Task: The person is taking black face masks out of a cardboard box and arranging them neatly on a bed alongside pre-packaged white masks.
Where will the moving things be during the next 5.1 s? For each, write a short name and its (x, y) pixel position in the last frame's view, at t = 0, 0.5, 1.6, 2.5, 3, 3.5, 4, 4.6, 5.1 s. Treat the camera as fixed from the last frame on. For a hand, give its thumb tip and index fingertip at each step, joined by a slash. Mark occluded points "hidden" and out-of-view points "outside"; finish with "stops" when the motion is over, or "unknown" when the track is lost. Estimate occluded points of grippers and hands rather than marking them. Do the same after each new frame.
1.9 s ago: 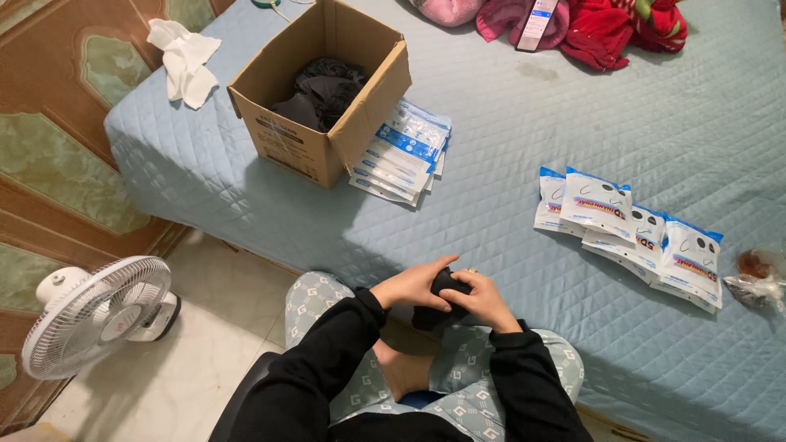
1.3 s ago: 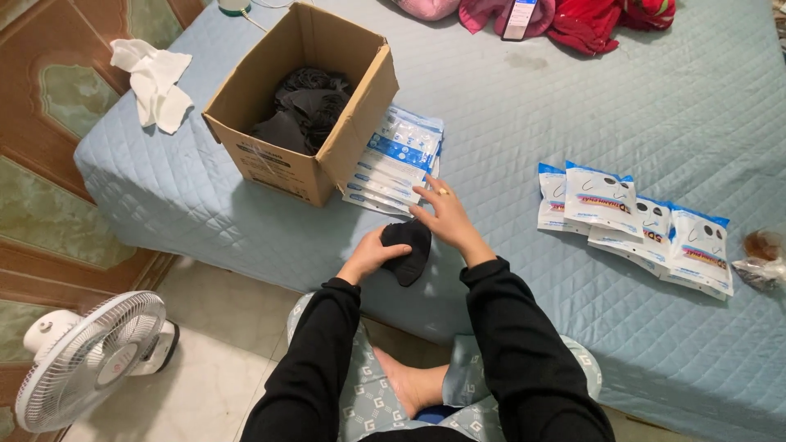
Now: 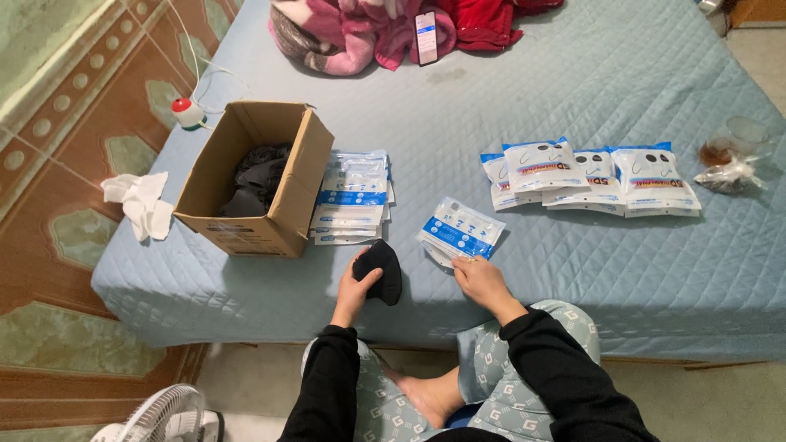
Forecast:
small stack of black face masks: (379, 271) (438, 287) (442, 278) (433, 289) (437, 288) (433, 289) (447, 284) hidden hidden
white and blue mask pouch: (461, 233) (458, 236) (467, 237) (463, 243) (460, 249) (464, 248) (452, 251) (445, 249) (444, 252)
left hand: (383, 270)/(367, 249) (441, 281)/(435, 266) (438, 257)/(429, 246) (436, 280)/(426, 253) (430, 260)/(422, 259) (428, 264)/(426, 264) (453, 288)/(448, 282) (448, 263)/(442, 258) (415, 269)/(416, 270)
right hand: (457, 270)/(451, 265) (453, 275)/(451, 255) (454, 258)/(457, 259) (456, 264)/(459, 267) (450, 271)/(452, 267) (448, 271)/(453, 273) (453, 264)/(459, 267) (447, 272)/(450, 267) (436, 292)/(440, 264)

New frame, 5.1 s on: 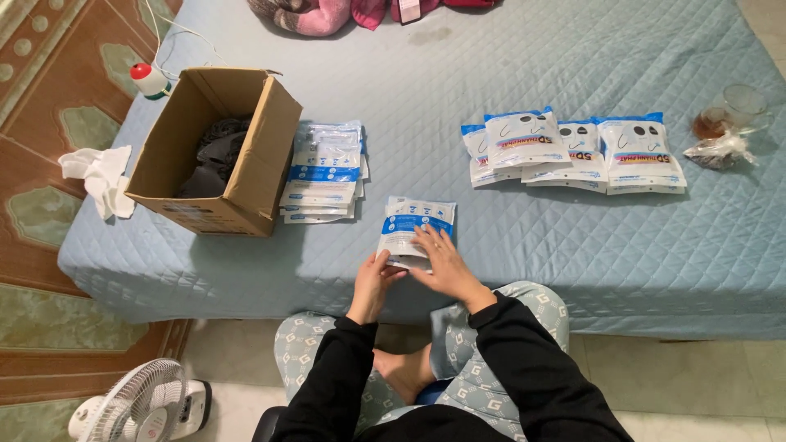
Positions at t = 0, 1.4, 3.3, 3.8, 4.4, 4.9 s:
white and blue mask pouch: (416, 230) (564, 169) (647, 145) stops
left hand: (386, 248)/(390, 248) (418, 259)/(410, 237) (426, 260)/(414, 236) (423, 256)/(413, 232) (423, 263)/(416, 241) (280, 189)/(294, 187)
right hand: (408, 271)/(412, 242) (578, 186)/(574, 192) (316, 267)/(314, 283) unknown

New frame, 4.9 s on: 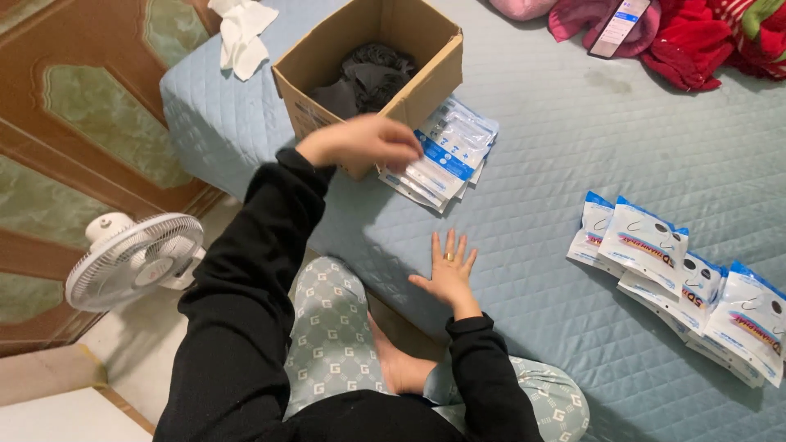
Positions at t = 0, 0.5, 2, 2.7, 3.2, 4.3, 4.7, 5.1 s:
thick stack of black face masks: hidden hidden (449, 232) (502, 279) (500, 277) (535, 281) (544, 275) (531, 273)
black face mask: hidden hidden hidden hidden hidden (705, 337) (593, 304) (603, 308)
left hand: (416, 157)/(422, 158) (379, 59)/(347, 47) (437, 226)/(449, 209) (467, 290)/(493, 270) (470, 276)/(475, 257) (474, 245)/(472, 241) (453, 250)/(453, 242) (454, 246)/(453, 238)
right hand: (409, 276)/(436, 233) (407, 279)/(433, 232) (512, 277)/(472, 300) (518, 286)/(508, 275) (517, 289)/(513, 280) (544, 292)/(543, 282) (560, 292)/(560, 281) (546, 290)/(546, 277)

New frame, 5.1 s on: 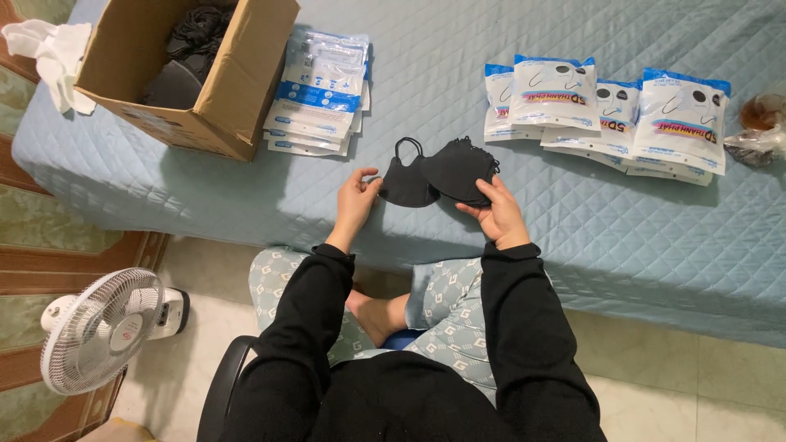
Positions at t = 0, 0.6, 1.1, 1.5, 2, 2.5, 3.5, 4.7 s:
thick stack of black face masks: (461, 172) (445, 178) (455, 177) (479, 162) (471, 166) (473, 168) (467, 174) (470, 182)
black face mask: hidden hidden (427, 183) (402, 159) (407, 184) (407, 185) (398, 180) (405, 181)
left hand: (379, 181)/(376, 174) (413, 192)/(405, 177) (402, 189)/(401, 178) (379, 171)/(378, 155) (379, 191)/(379, 175) (380, 190)/(381, 174) (378, 184)/(379, 175) (431, 191)/(422, 185)
right hand: (479, 182)/(477, 169) (460, 188)/(462, 172) (464, 184)/(464, 171) (492, 173)/(496, 162) (488, 177)/(491, 165) (489, 177)/(492, 167) (482, 182)/(483, 175) (473, 192)/(478, 184)

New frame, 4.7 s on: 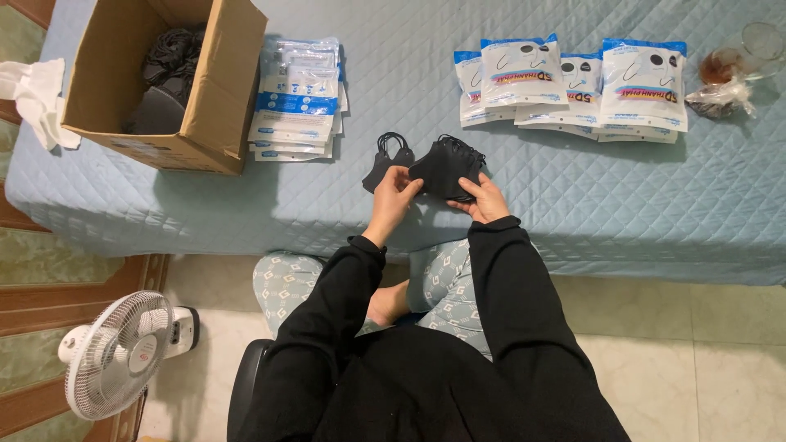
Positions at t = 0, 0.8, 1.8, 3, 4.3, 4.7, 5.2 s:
black face mask: (432, 169) (395, 153) (399, 170) (391, 172) stops
black face mask: hidden hidden hidden hidden hidden (433, 171) (399, 140)
left hand: (420, 182)/(411, 177) (371, 169)/(368, 155) (372, 179)/(370, 162) (416, 180)/(409, 156) (428, 187)/(416, 185) (410, 183)/(403, 179) (372, 150)/(372, 141)
right hand: (459, 178)/(464, 169) (466, 175)/(468, 167) (478, 169)/(494, 171) (466, 170)/(465, 163) (455, 175)/(457, 162) (459, 175)/(463, 164) (468, 172)/(476, 160)

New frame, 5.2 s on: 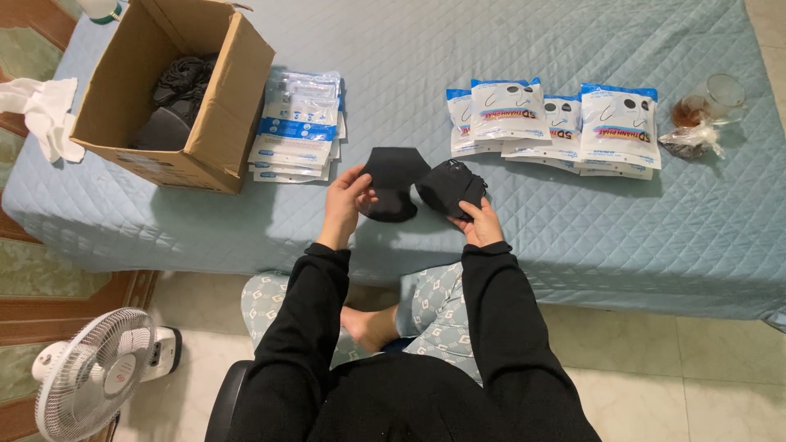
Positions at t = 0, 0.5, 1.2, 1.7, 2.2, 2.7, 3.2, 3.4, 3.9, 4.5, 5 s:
black face mask: (394, 168) (388, 190) stops
left hand: (368, 177)/(369, 168) (364, 197)/(363, 191) (368, 202)/(359, 188) (398, 225)/(373, 172) (397, 221)/(373, 175) (397, 222)/(384, 182) (396, 218)/(389, 193) (393, 211)/(385, 190) (418, 203)/(408, 185) (418, 207)/(411, 190) (418, 209)/(405, 186)

